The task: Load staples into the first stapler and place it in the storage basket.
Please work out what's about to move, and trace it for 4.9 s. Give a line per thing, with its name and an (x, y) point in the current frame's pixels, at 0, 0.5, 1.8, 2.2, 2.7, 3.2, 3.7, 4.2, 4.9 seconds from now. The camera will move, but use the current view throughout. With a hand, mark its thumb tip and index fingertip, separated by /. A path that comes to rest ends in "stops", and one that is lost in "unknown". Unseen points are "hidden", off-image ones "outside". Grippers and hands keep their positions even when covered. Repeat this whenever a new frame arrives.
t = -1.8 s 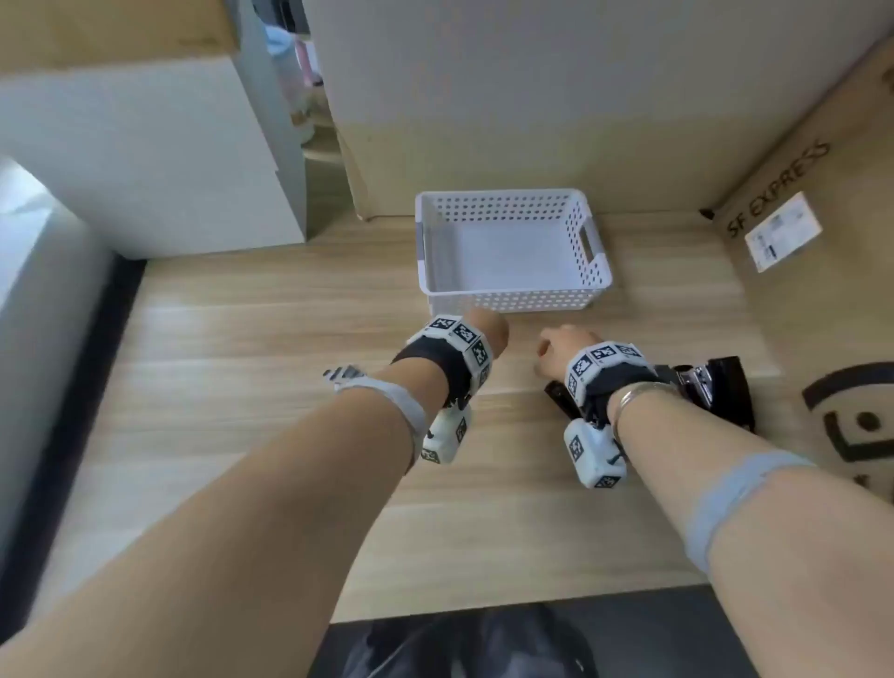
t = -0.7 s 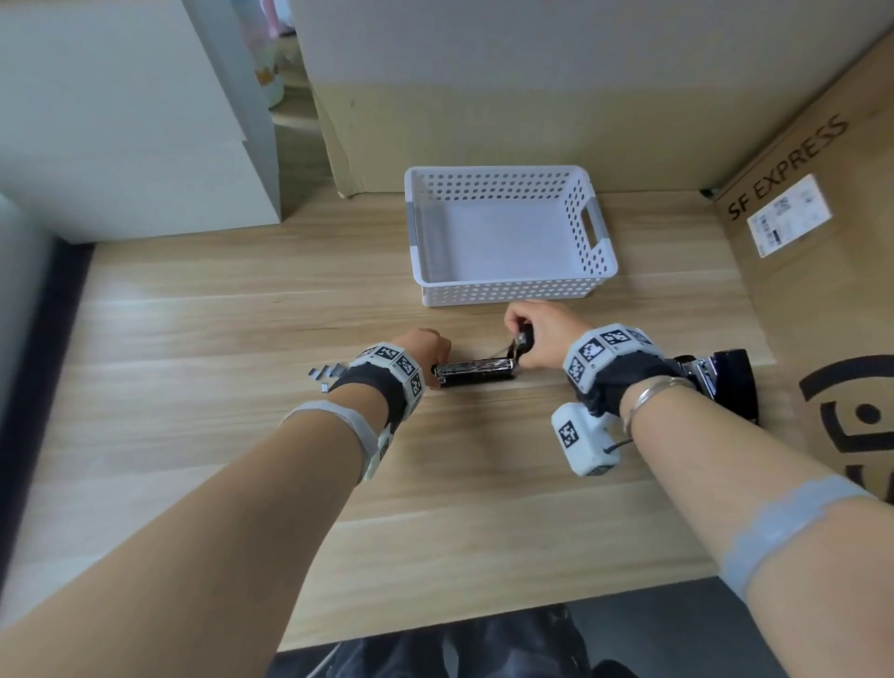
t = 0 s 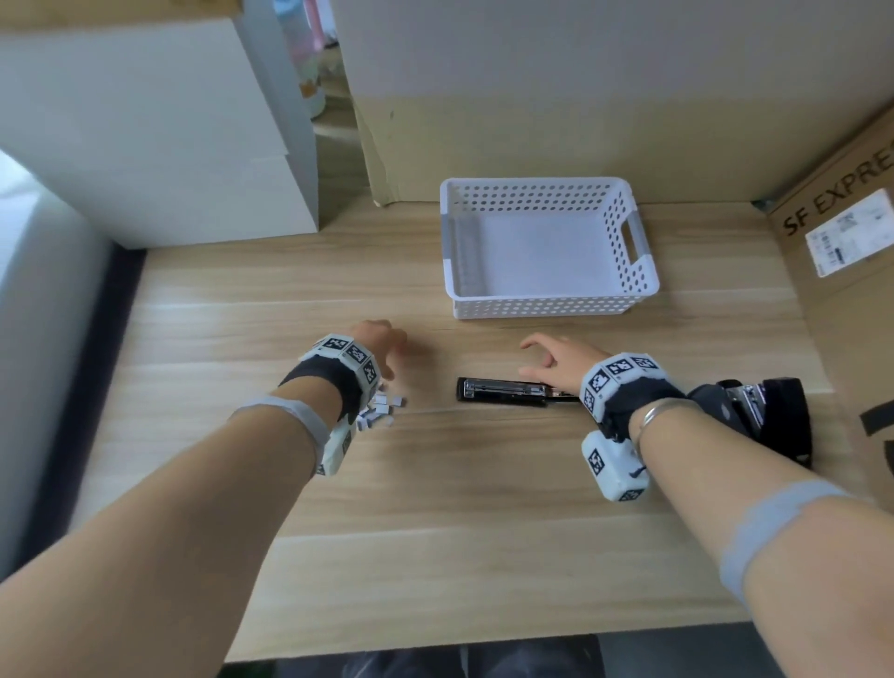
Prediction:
short silver staple strip: hidden hidden hidden hidden hidden hidden (430, 359) (473, 354) (483, 386)
left hand: (392, 372)/(395, 348) (375, 372)/(381, 369) (473, 391)/(474, 376) (472, 388)/(472, 375) (375, 371)/(389, 358) (383, 384)/(396, 377) (441, 364)/(440, 358) (481, 363)/(477, 355) (469, 388)/(470, 376)
right hand: (517, 371)/(519, 346) (510, 360)/(506, 356) (490, 393)/(498, 392) (498, 385)/(501, 385) (501, 365)/(497, 369) (497, 368)/(490, 373) (476, 372)/(468, 364) (479, 364)/(480, 352) (494, 391)/(496, 384)

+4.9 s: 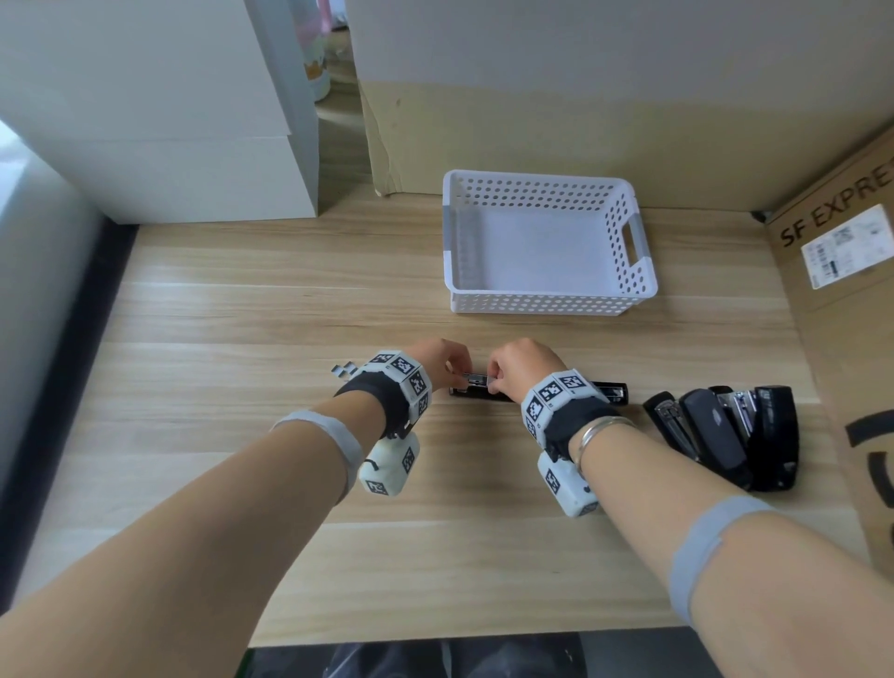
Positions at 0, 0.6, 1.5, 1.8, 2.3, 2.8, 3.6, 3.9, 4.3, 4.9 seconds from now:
short silver staple strip: (478, 380) (499, 381) hidden hidden hidden hidden hidden hidden hidden hidden
short silver staple strip: hidden hidden hidden (476, 356) (480, 370) (473, 381) hidden hidden hidden hidden
short silver staple strip: hidden hidden hidden hidden hidden hidden hidden hidden (469, 353) (474, 381)
left hand: (463, 382)/(465, 371) (462, 380)/(460, 369) (409, 350)/(413, 344) (473, 363)/(472, 351) (473, 373)/(472, 358) (462, 384)/(465, 370) (367, 362)/(384, 360) (389, 363)/(395, 359) (473, 359)/(471, 349) (460, 380)/(463, 367)
right hand: (489, 386)/(490, 380) (512, 382)/(508, 374) (493, 363)/(481, 368) (480, 366)/(476, 361) (484, 372)/(485, 370) (481, 375)/(489, 381) (504, 361)/(493, 370) (497, 360)/(490, 367) (473, 364)/(470, 353) (486, 378)/(484, 383)

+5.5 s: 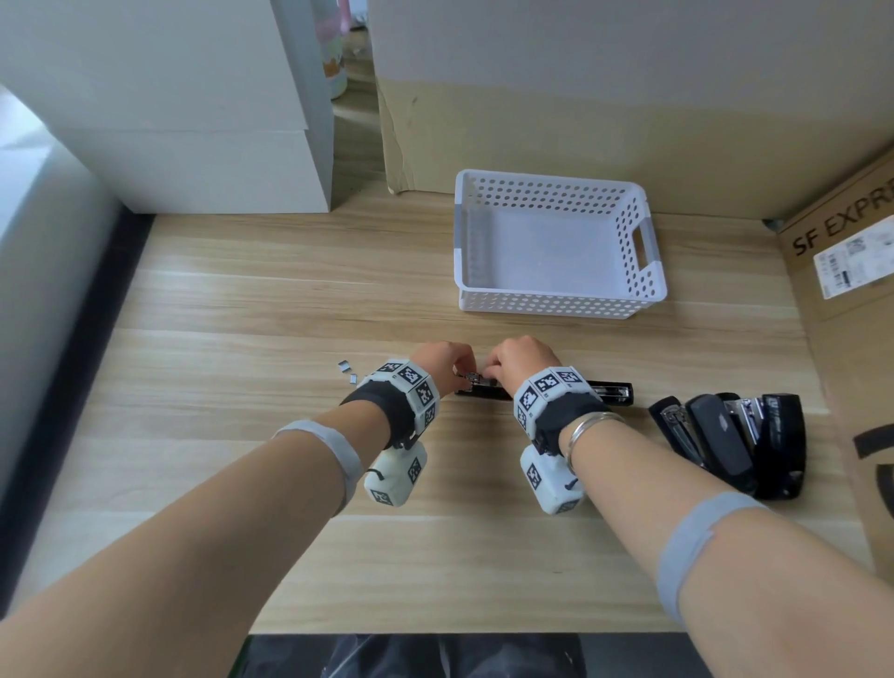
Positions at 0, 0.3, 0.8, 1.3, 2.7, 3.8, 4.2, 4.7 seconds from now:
slim black stapler: (489, 389) (497, 388) (489, 389) (489, 389) (489, 389) (484, 389) (524, 389) (504, 381)
short silver staple strip: hidden hidden hidden hidden (470, 361) (473, 384) hidden hidden
left hand: (466, 379)/(469, 368) (459, 376)/(461, 365) (380, 378)/(392, 375) (398, 375)/(400, 371) (475, 376)/(473, 340) (459, 396)/(464, 371) stops
right hand: (487, 373)/(488, 377) (505, 378)/(505, 372) (497, 366)/(486, 371) (492, 364)/(480, 374) (470, 369)/(462, 367) (480, 376)/(480, 381) (577, 414)/(565, 373) (528, 374)/(500, 342)

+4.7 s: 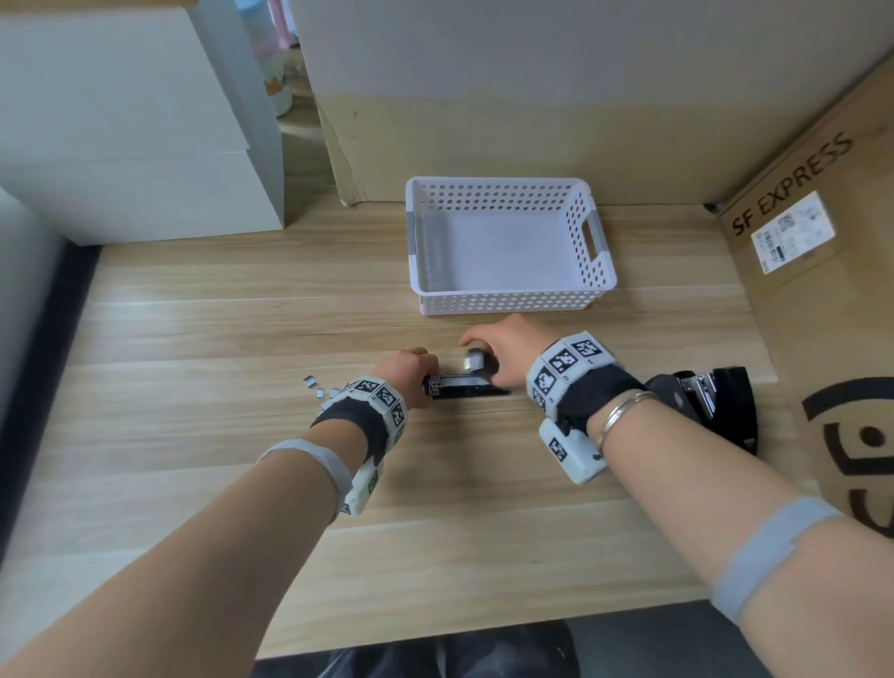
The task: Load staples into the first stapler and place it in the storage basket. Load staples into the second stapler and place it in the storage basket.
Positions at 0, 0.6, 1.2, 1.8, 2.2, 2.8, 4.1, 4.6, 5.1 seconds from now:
slim black stapler: (468, 380) (444, 383) (462, 255) (447, 247) stops
dark grey stapler: (670, 394) (670, 394) hidden hidden hidden hidden (476, 374) (457, 390) (519, 387)
left hand: (428, 395)/(433, 372) (433, 396)/(438, 368) (424, 257)/(440, 213) (417, 234)/(418, 222) (417, 234)/(418, 221) (453, 267)/(469, 267) (460, 394)/(460, 358) (441, 402)/(440, 371) (440, 399)/(438, 373)
right hand: (490, 371)/(461, 343) (448, 395)/(443, 368) (466, 279)/(473, 274) (428, 251)/(448, 259) (424, 252)/(456, 243) (506, 283)/(512, 298) (490, 367)/(464, 356) (477, 385)/(466, 366) (600, 360)/(598, 362)

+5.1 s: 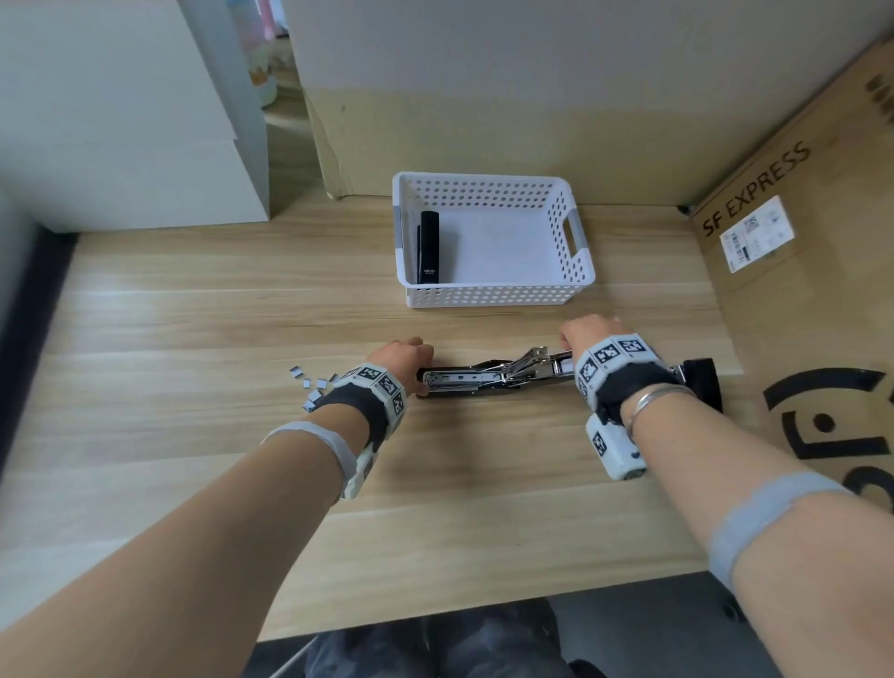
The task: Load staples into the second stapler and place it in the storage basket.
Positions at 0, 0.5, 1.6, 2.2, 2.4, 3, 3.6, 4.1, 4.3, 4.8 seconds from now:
dark grey stapler: (503, 375) (475, 383) (475, 383) (518, 369) (523, 367) stops
short silver staple strip: hidden hidden (439, 357) (442, 378) (441, 376) hidden hidden hidden hidden hidden
short silver staple strip: hidden hidden hidden hidden hidden hidden hidden (418, 351) (421, 348) (448, 376)
left hand: (425, 389)/(423, 364) (358, 366)/(347, 352) (434, 366)/(433, 357) (432, 382)/(429, 369) (431, 382)/(428, 371) (333, 384)/(360, 366) (340, 385)/(352, 377) (423, 361)/(416, 352) (434, 359)/(425, 350) (426, 380)/(431, 367)
right hand: (579, 351)/(577, 353) (454, 346)/(463, 330) (438, 370)/(439, 363) (447, 381)/(444, 373) (449, 370)/(444, 374) (468, 360)/(452, 362) (459, 367)/(444, 372) (426, 365)/(420, 347) (429, 367)/(426, 356) (453, 371)/(450, 377)

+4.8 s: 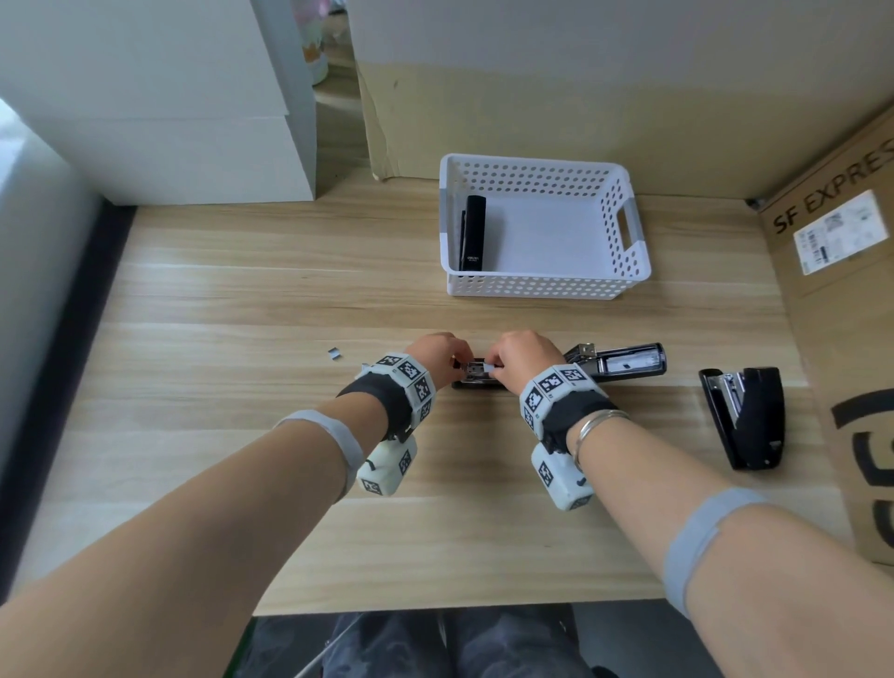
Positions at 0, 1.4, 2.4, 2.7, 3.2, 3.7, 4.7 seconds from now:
left hand: (463, 371)/(469, 357) (396, 367)/(408, 361) (475, 366)/(478, 344) (469, 368)/(471, 357) (437, 360)/(442, 353) (398, 378)/(389, 372) (460, 366)/(462, 352)
right hand: (492, 363)/(488, 369) (522, 357)/(508, 352) (493, 361)/(488, 362) (496, 365)/(492, 363) (506, 360)/(502, 355) (500, 356)/(490, 357) (498, 359)/(496, 353)

